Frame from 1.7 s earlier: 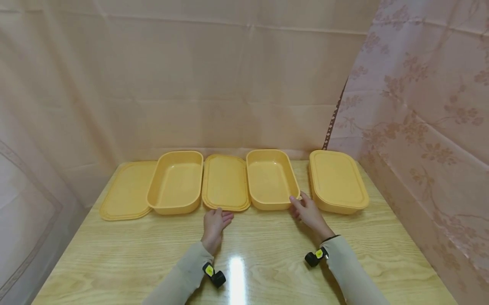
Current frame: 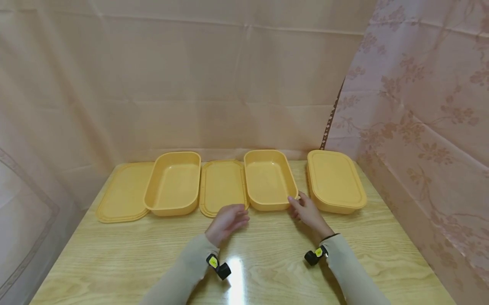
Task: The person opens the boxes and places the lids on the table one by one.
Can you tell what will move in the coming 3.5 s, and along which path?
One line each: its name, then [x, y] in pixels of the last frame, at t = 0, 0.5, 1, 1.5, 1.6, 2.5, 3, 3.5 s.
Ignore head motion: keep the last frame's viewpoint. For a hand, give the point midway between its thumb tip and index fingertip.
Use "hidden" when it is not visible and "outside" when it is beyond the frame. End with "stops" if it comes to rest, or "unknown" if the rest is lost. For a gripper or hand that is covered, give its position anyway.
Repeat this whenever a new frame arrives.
left hand: [246, 209] [249, 203] [251, 201] [253, 201] [253, 201] [252, 199] [249, 194] [254, 186]
right hand: [289, 196] [290, 196] [293, 194] [293, 195] [293, 195] [295, 195] [300, 191] [306, 187]

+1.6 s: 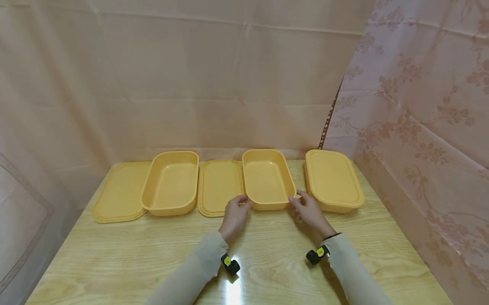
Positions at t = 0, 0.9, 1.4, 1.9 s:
left hand: [251, 200] [250, 198] [248, 193] [252, 185]
right hand: [291, 195] [293, 194] [299, 191] [304, 187]

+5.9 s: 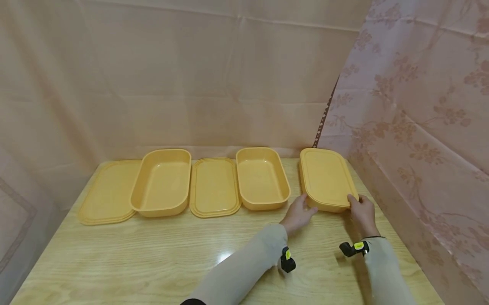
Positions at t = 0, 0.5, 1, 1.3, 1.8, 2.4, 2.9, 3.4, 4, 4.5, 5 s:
yellow plastic lid: [328, 177] [328, 177] [328, 178] [328, 178] [325, 177] [320, 178] [317, 178] [315, 178] stops
yellow plastic box: [325, 186] [326, 186] [325, 186] [326, 186] [323, 186] [319, 186] [316, 186] [314, 187] stops
left hand: [313, 200] [311, 199] [311, 199] [312, 199] [309, 199] [306, 202] [304, 202] [302, 202] stops
right hand: [353, 195] [352, 195] [353, 195] [353, 194] [351, 193] [347, 192] [343, 192] [341, 192] stops

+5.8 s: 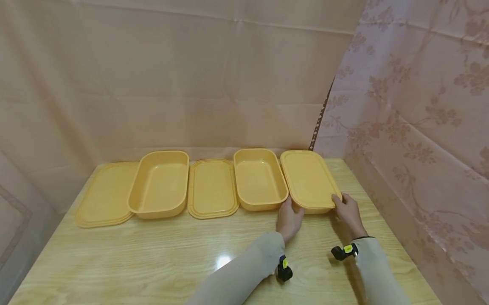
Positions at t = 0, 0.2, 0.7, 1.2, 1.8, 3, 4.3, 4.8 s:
right hand: [335, 194] [336, 192] [334, 191] [318, 195] [309, 205] [307, 206] [310, 204] [311, 203]

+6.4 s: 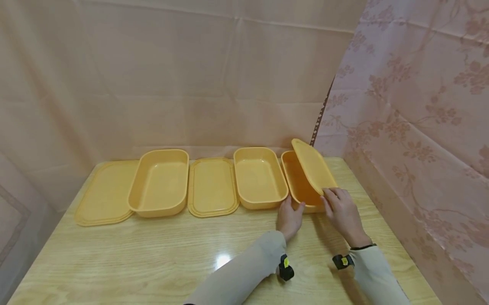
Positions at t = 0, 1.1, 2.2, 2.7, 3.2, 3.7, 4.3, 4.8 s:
yellow plastic lid: [315, 168] [325, 165] [338, 162] [343, 163] [345, 165] [346, 167] [344, 169] [343, 172]
right hand: [323, 194] [339, 188] [358, 184] [363, 183] [367, 185] [368, 188] [364, 189] [363, 190]

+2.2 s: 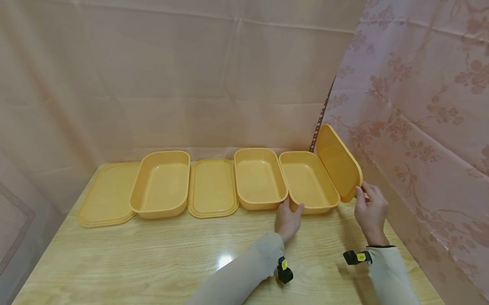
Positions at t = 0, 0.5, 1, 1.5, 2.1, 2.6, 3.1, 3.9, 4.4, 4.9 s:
yellow plastic lid: [339, 163] [344, 164] [347, 165] [347, 168] [345, 170] [344, 172] [348, 175] stops
right hand: [359, 184] [365, 183] [369, 186] [369, 188] [366, 189] [365, 191] [366, 195] [367, 199] [370, 201] [371, 203]

